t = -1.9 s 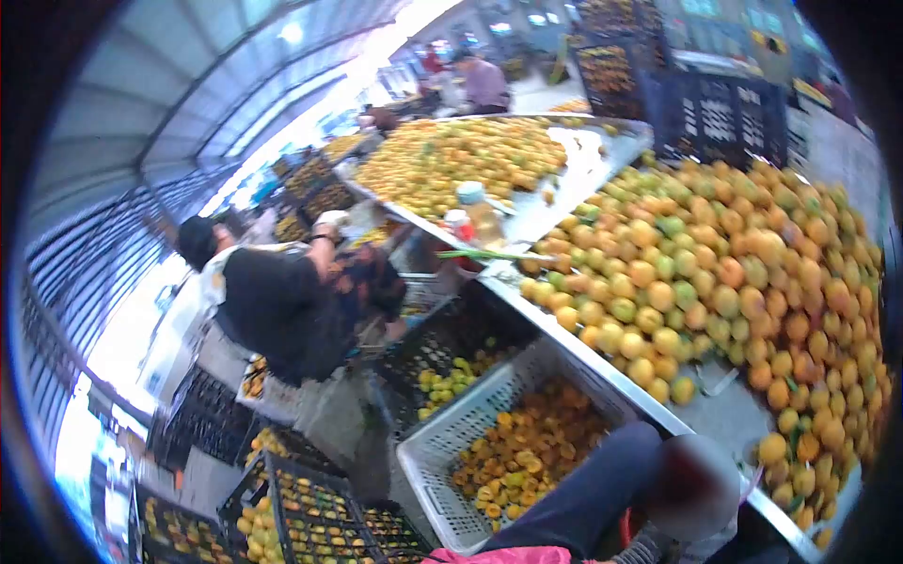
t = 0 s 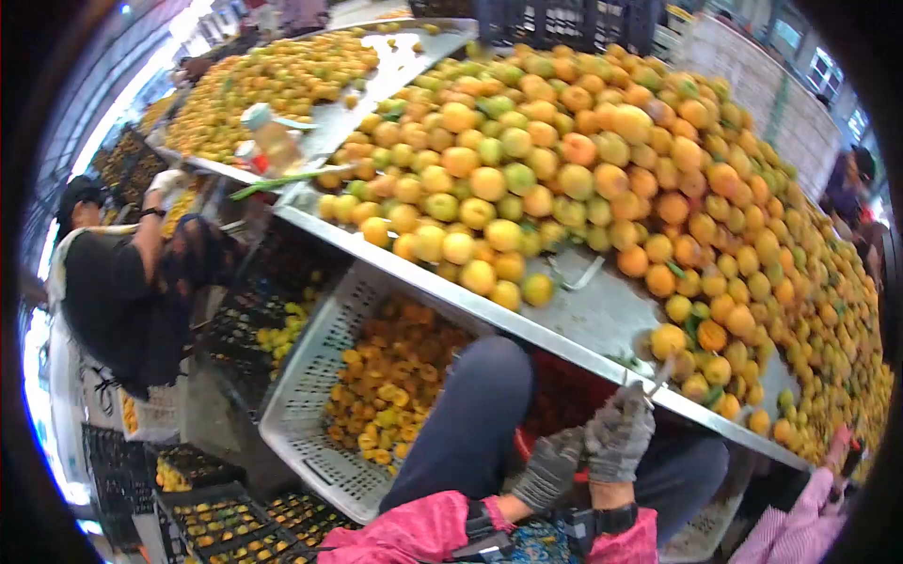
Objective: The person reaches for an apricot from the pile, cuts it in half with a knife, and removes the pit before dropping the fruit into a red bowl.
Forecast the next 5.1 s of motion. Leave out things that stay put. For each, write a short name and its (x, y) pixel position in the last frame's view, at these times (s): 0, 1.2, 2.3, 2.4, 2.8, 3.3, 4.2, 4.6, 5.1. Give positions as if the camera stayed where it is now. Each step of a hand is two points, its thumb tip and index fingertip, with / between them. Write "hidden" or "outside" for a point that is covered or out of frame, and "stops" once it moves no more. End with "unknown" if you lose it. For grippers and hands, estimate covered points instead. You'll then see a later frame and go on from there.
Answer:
curved pitting knife: (657, 384) (710, 443) (747, 421) (745, 421) (693, 428) (642, 462) (619, 478) (647, 470) (625, 460)
yellow-orange apricot: hidden hidden hidden hidden (652, 359) (645, 437) (611, 470) (654, 446) (622, 444)
left hand: (581, 455)/(586, 439) (596, 455)/(617, 467) (635, 269)/(643, 239) (635, 269)/(642, 241) (665, 367)/(649, 345) (647, 446)/(649, 426) (601, 482)/(629, 447) (640, 469)/(651, 407) (638, 469)/(626, 421)
right hand: (637, 389)/(627, 399) (695, 422)/(683, 430) (735, 416)/(717, 434) (735, 417)/(716, 434) (688, 444)/(666, 434) (625, 480)/(646, 438) (612, 493)/(618, 468) (626, 474)/(658, 428) (617, 474)/(643, 424)

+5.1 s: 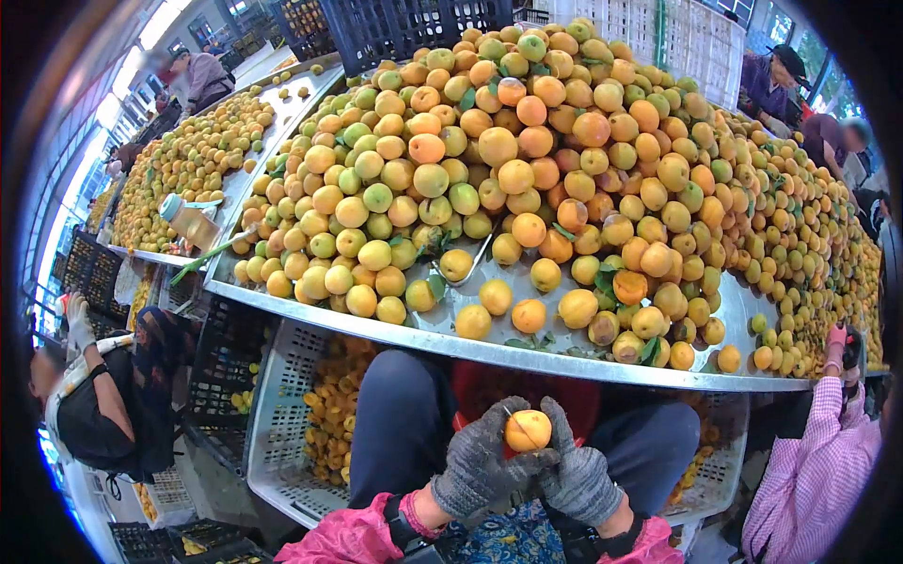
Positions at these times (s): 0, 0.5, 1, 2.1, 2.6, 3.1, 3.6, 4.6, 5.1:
curved pitting knife: (540, 447) (535, 438) (543, 434) (535, 467) (518, 459) (479, 461) (326, 421) (617, 413) (567, 438)
yellow-orange apricot: (528, 431) (526, 427) (525, 430) (509, 459) (491, 455) (446, 457) (268, 439) hidden hidden
yellow-orange apricot: (529, 314) (529, 314) (529, 314) (529, 314) (529, 314) (529, 314) (529, 314) (554, 326) (544, 416)
left hand: (550, 456)/(522, 407) (544, 447)/(529, 408) (533, 449)/(527, 412) (499, 486)/(502, 450) (462, 460)/(491, 450) (402, 453)/(439, 460) (264, 456)/(263, 440) (569, 354)/(550, 297) (543, 430)/(554, 397)
right hand: (537, 462)/(551, 405) (531, 458)/(541, 407) (532, 448)/(535, 410) (489, 472)/(518, 436) (477, 470)/(497, 430) (425, 476)/(443, 428) (309, 461)/(311, 414) (604, 429)/(590, 408) (553, 454)/(554, 435)

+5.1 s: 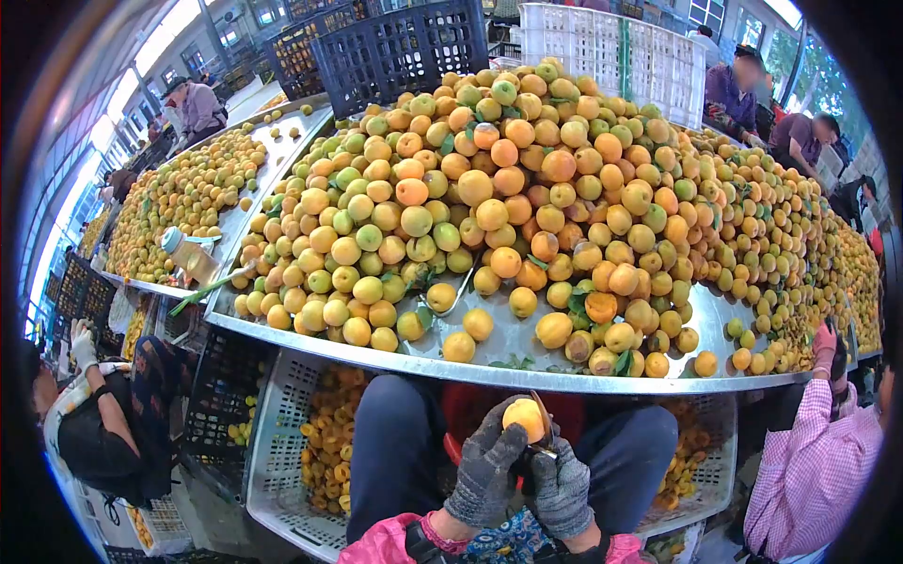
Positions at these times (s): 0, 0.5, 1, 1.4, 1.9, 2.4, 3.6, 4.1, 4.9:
curved pitting knife: (547, 441) (557, 465) (556, 453) (545, 455) (531, 468) (537, 450) (579, 420) (555, 431) (561, 396)
yellow-orange apricot: (523, 420) (535, 456) (541, 443) (532, 446) (519, 458) (523, 456) (504, 511) stops
left hand: (522, 429)/(532, 404) (539, 477)/(536, 427) (518, 462)/(538, 427) (553, 467)/(526, 430) (530, 478)/(517, 455) (527, 489)/(533, 459) (505, 483)/(522, 487) (506, 496)/(513, 481) (503, 477)/(516, 480)
right hand: (535, 454)/(536, 440) (547, 484)/(546, 466) (542, 472)/(549, 437) (534, 470)/(549, 418) (530, 483)/(531, 435) (533, 463)/(529, 437) (558, 432)/(535, 428) (519, 443)/(510, 436) (559, 397)/(539, 416)

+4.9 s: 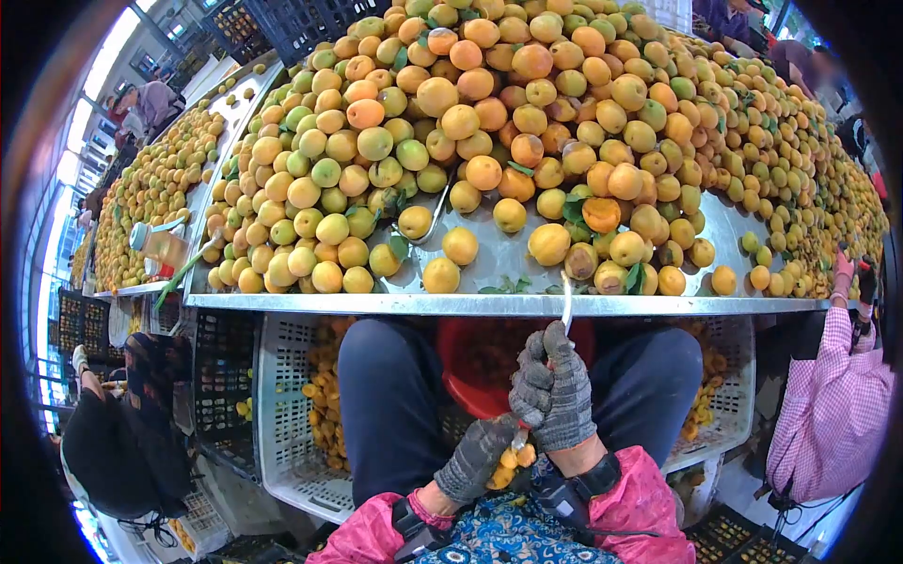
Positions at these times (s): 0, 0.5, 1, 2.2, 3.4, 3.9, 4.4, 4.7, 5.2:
curved pitting knife: (564, 324) (529, 364) (556, 362) (620, 359) (682, 561) outside outside outside outside
yellow-orange apricot: (511, 464) (481, 392) (280, 381) hidden hidden hidden hidden hidden hidden
blemished apricot: hidden hidden hidden (561, 300) (681, 551) (678, 559) (669, 562) outside outside
left hand: (507, 425)/(523, 426) (448, 342)/(499, 357) (299, 377)/(280, 357) (522, 269)/(568, 288) (683, 550)/(679, 547) outside/(675, 559) outside/(669, 562) outside outside
right hand: (562, 326)/(540, 351) (498, 384)/(504, 363) (538, 385)/(543, 373) (608, 376)/(589, 370) outside/(682, 544) outside outside outside outside

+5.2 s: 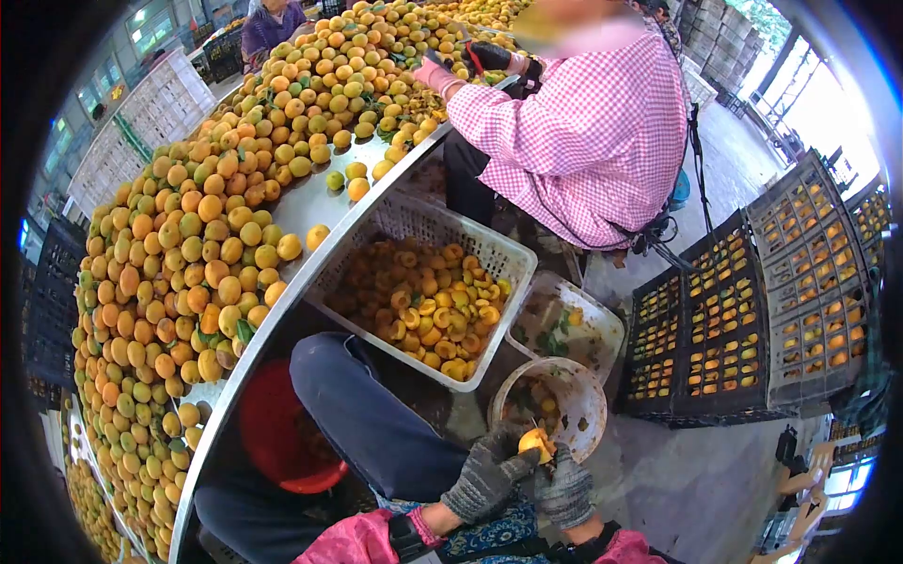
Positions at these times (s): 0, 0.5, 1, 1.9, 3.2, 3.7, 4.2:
curved pitting knife: (550, 458) (552, 473) (574, 455) (312, 446) (312, 474) (288, 455) (285, 469)
blemished apricot: (536, 446) (541, 462) (542, 464) (281, 467) (284, 485) (253, 459) (269, 468)
left hand: (539, 454)/(533, 433) (528, 451)/(546, 459) (540, 472)/(545, 454) (279, 478)/(268, 449) (292, 502)/(281, 464) (268, 474)/(232, 455) (282, 479)/(255, 462)
right hand: (526, 469)/(547, 448) (529, 477)/(546, 455) (556, 461)/(563, 452) (302, 481)/(299, 445) (316, 492)/(321, 471) (288, 477)/(284, 449) (297, 482)/(265, 441)

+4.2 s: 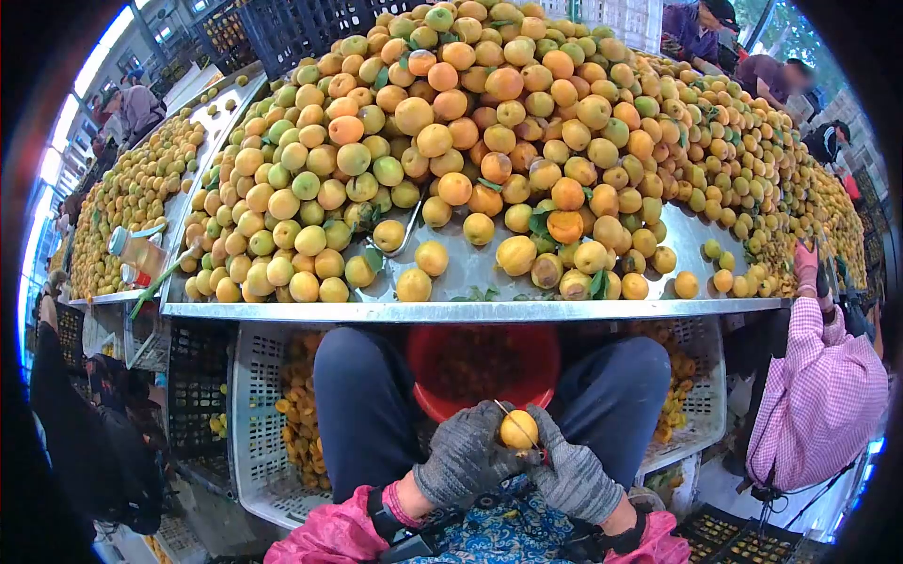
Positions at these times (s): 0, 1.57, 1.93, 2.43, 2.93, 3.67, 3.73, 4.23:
curved pitting knife: (533, 446) (420, 384) (447, 363) (479, 322) (511, 339) (461, 410) (485, 394) (537, 376)
blemished apricot: (518, 430) (449, 442) (447, 446) (460, 437) (436, 384) (447, 425) (449, 429) hidden
left hand: (532, 457)/(512, 413) (425, 414)/(469, 426) (426, 415)/(463, 431) (436, 407)/(472, 421) (419, 354)/(463, 360) (446, 408)/(455, 405) (445, 409)/(457, 399) (289, 382)/(283, 368)
right hand: (530, 464)/(541, 405) (376, 414)/(389, 375) (401, 373)/(411, 357) (476, 320)/(453, 327) (480, 355)/(478, 341) (451, 438)/(457, 406) (463, 420)/(463, 403) (514, 395)/(518, 382)

